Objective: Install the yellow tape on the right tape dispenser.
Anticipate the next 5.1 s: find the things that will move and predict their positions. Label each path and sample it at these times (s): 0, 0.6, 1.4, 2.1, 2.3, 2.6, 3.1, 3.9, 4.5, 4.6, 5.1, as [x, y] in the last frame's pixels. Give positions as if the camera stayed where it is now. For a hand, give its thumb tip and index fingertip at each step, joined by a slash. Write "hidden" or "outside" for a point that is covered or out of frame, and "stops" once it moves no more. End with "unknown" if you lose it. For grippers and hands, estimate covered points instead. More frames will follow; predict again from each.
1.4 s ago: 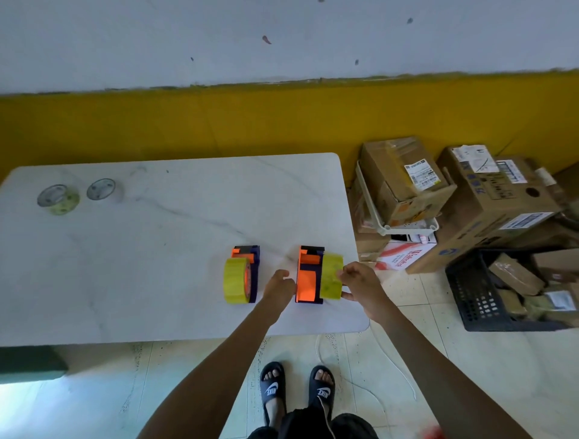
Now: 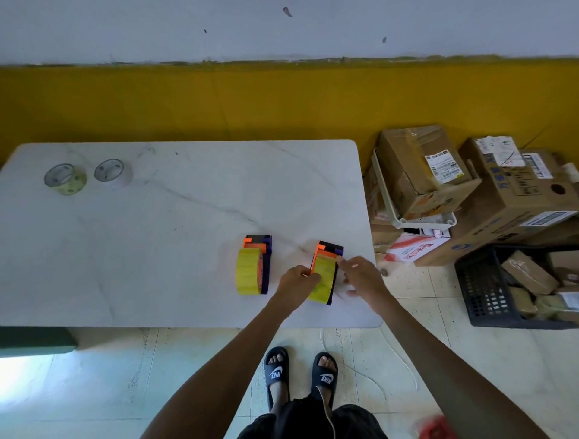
yellow tape roll: [322, 278] [323, 279] [321, 281] [317, 272] [316, 272] [315, 271] [314, 274] [304, 275] [298, 265] stops
orange and blue tape dispenser: [327, 265] [320, 265] [320, 267] [319, 260] [319, 258] [319, 259] [320, 263] [316, 257] [309, 249] [306, 248] [301, 255]
left hand: [318, 277]/[317, 282] [319, 275]/[313, 278] [323, 275]/[311, 284] [329, 284]/[304, 268] [329, 282]/[303, 268] [329, 282]/[301, 267] [328, 285]/[300, 272] [307, 288]/[293, 276] [307, 276]/[292, 270] [307, 272]/[291, 270] [315, 265]/[290, 267]
right hand: [337, 259]/[341, 270] [321, 255]/[323, 259] [331, 259]/[334, 265] [326, 252]/[331, 256] [326, 248]/[328, 247] [328, 246]/[329, 245] [346, 242]/[345, 241] [336, 246]/[333, 247] [323, 249]/[312, 247] [328, 242]/[311, 249] [309, 228]/[309, 260]

